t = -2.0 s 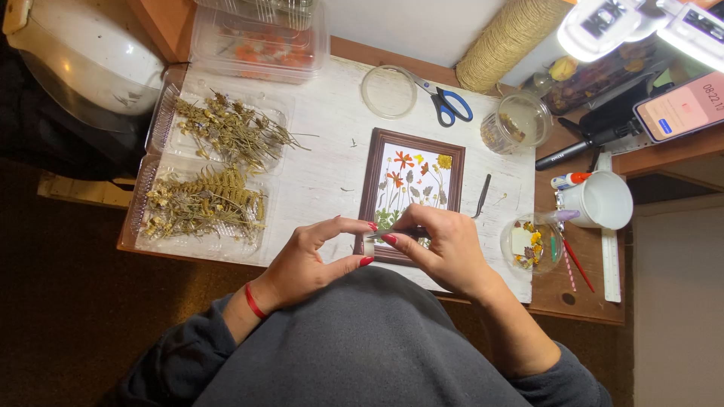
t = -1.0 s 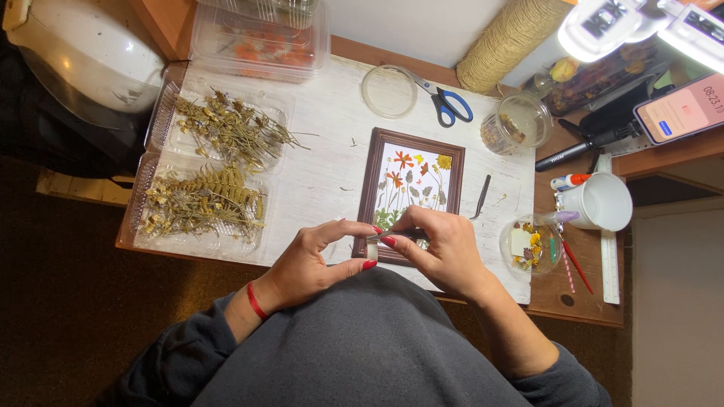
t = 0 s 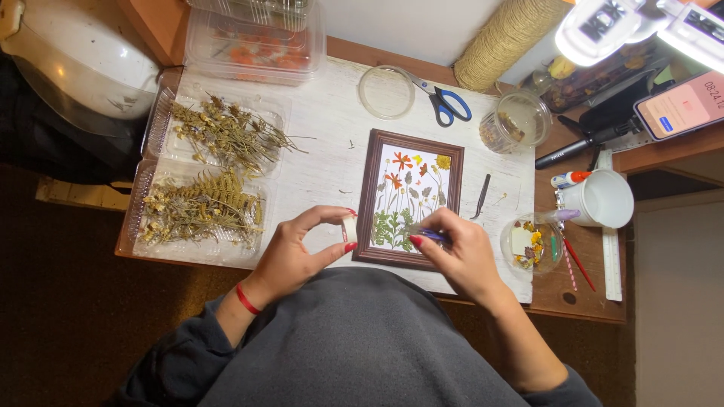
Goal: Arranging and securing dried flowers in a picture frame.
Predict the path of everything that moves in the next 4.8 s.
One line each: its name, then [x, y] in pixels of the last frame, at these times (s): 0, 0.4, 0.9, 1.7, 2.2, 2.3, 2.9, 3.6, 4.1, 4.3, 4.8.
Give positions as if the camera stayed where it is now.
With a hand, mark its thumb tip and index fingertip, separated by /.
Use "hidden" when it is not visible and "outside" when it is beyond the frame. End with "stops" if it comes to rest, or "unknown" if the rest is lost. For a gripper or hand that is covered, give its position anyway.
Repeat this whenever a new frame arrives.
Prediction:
small white tape roll: [350, 230] [323, 222] [331, 224] hidden hidden hidden hidden [320, 223] stops
purple thread snips: [428, 234] [486, 248] [482, 250] stops
left hand: [347, 248]/[351, 213] [326, 232]/[331, 206] [331, 237]/[332, 213] [370, 241]/[386, 218] [360, 241]/[373, 212] [358, 241]/[371, 213] [351, 233]/[369, 218] [315, 208]/[322, 188] [349, 234]/[360, 200] [367, 243]/[380, 208] [368, 252]/[379, 216]
right hand: [417, 238]/[423, 235] [484, 270]/[498, 242] [477, 268]/[497, 242] [401, 226]/[382, 226] [386, 225]/[367, 227] [386, 224]/[367, 227] [382, 224]/[368, 225] [368, 212]/[364, 206] [483, 196]/[488, 197] [479, 194]/[487, 197] [481, 192]/[497, 196]

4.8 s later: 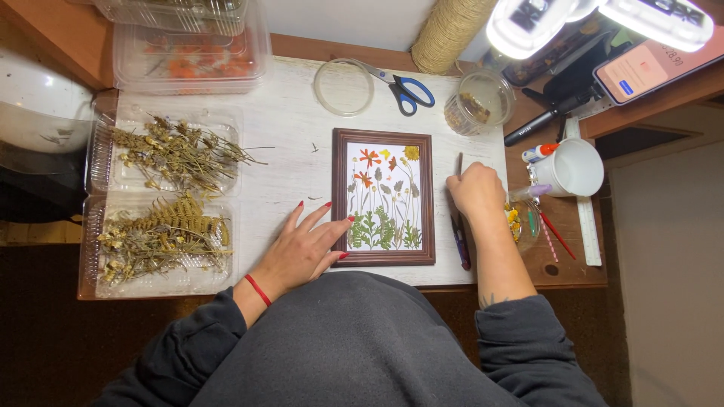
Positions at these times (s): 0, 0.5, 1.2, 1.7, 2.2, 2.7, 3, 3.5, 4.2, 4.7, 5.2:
black tweezers: [458, 173] [397, 169] [362, 173] [400, 157] [460, 146] [445, 155] [381, 187] [371, 193] [371, 194] [371, 198] [365, 206]
small dried stem piece: hidden hidden [349, 204] [397, 185] [440, 168] stops
left hand: [343, 256]/[349, 219] [349, 256]/[353, 217] [349, 256]/[351, 217] [346, 246]/[348, 217] [321, 221]/[329, 211] [320, 211]/[339, 210] [330, 220]/[349, 220] stops
right hand: [452, 179]/[469, 180] [392, 179]/[393, 177] [362, 182]/[366, 177] [399, 165]/[397, 162] [457, 150]/[465, 149] [439, 159]/[439, 161] [382, 194]/[380, 188] [374, 201]/[371, 196] [372, 204]/[370, 200] [373, 205]/[370, 199] [369, 210]/[367, 206]

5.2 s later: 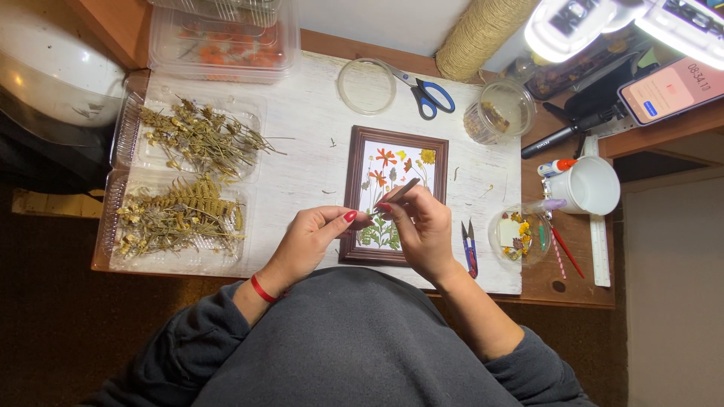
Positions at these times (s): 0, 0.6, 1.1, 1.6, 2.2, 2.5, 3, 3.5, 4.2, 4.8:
black tweezers: [397, 196] [396, 227] [391, 227] [405, 210] [432, 190] [429, 192] stops
left hand: [350, 216]/[367, 217] [330, 197]/[371, 214] [333, 199]/[371, 213] [341, 210]/[370, 213] [328, 199]/[371, 204] [330, 200]/[372, 203] [339, 203]/[377, 201] [344, 208]/[375, 199] [344, 210]/[374, 201] [356, 222]/[376, 200]
right hand: [388, 205]/[386, 201] [383, 223]/[389, 214] [383, 221]/[384, 214] [398, 210]/[395, 211] [421, 195]/[417, 192] [416, 198]/[412, 191] stops

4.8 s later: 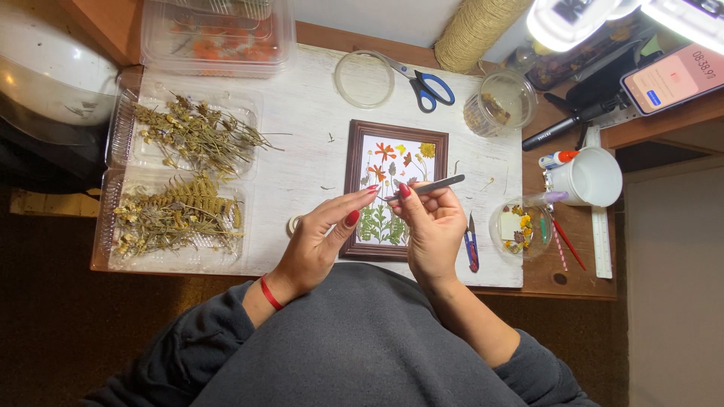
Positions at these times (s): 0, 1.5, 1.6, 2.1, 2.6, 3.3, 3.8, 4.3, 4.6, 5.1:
black tweezers: [427, 188] [424, 186] [424, 186] [419, 185] [421, 186] [418, 176] [395, 172] [403, 171] [402, 173] [397, 175]
left hand: [354, 219]/[374, 196] [353, 215]/[374, 196] [353, 214]/[374, 195] [352, 213]/[372, 196] [354, 214]/[373, 198] [342, 223]/[347, 189] [346, 234]/[360, 210] [332, 200]/[351, 186] stops
right hand: [409, 192]/[411, 185] [406, 191]/[408, 187] [406, 192]/[409, 188] [407, 189]/[406, 187] [405, 191]/[406, 187] [406, 180]/[407, 177] [387, 182]/[390, 179] [392, 178]/[394, 172] [390, 179]/[393, 173] [386, 179]/[390, 174]

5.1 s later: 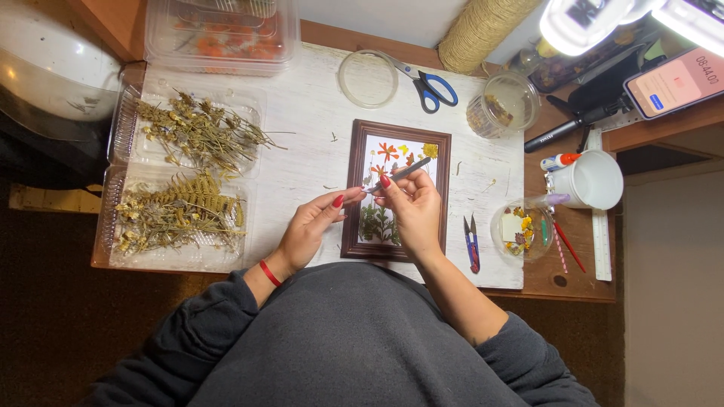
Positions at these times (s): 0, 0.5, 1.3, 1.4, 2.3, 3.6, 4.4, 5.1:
left hand: [338, 202]/[358, 189] [338, 201]/[360, 190] [352, 215]/[359, 187] [350, 217]/[354, 184] [356, 238]/[368, 209] [365, 239]/[370, 207] [367, 243]/[366, 208] [371, 244]/[370, 206]

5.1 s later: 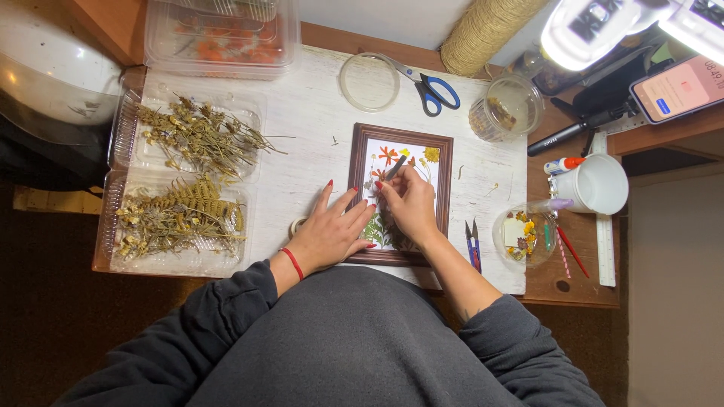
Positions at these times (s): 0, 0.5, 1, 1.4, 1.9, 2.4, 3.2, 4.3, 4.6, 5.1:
black tweezers: [389, 175] [386, 178] [450, 155] [489, 154] [482, 149] [474, 150] [476, 153] [480, 158] stops
left hand: [372, 246]/[371, 208] [372, 246]/[370, 208] [367, 246]/[365, 210] [365, 246]/[364, 211] [365, 245]/[363, 209] [364, 243]/[363, 207] [369, 234]/[365, 201] stops
right hand: [381, 183]/[387, 180] [379, 185]/[386, 181] [441, 162]/[445, 160] [484, 158]/[488, 161] [472, 156]/[479, 158] [465, 159]/[474, 157] [467, 161]/[474, 159] [473, 165]/[480, 164] [467, 169]/[474, 167] [467, 168]/[475, 167]

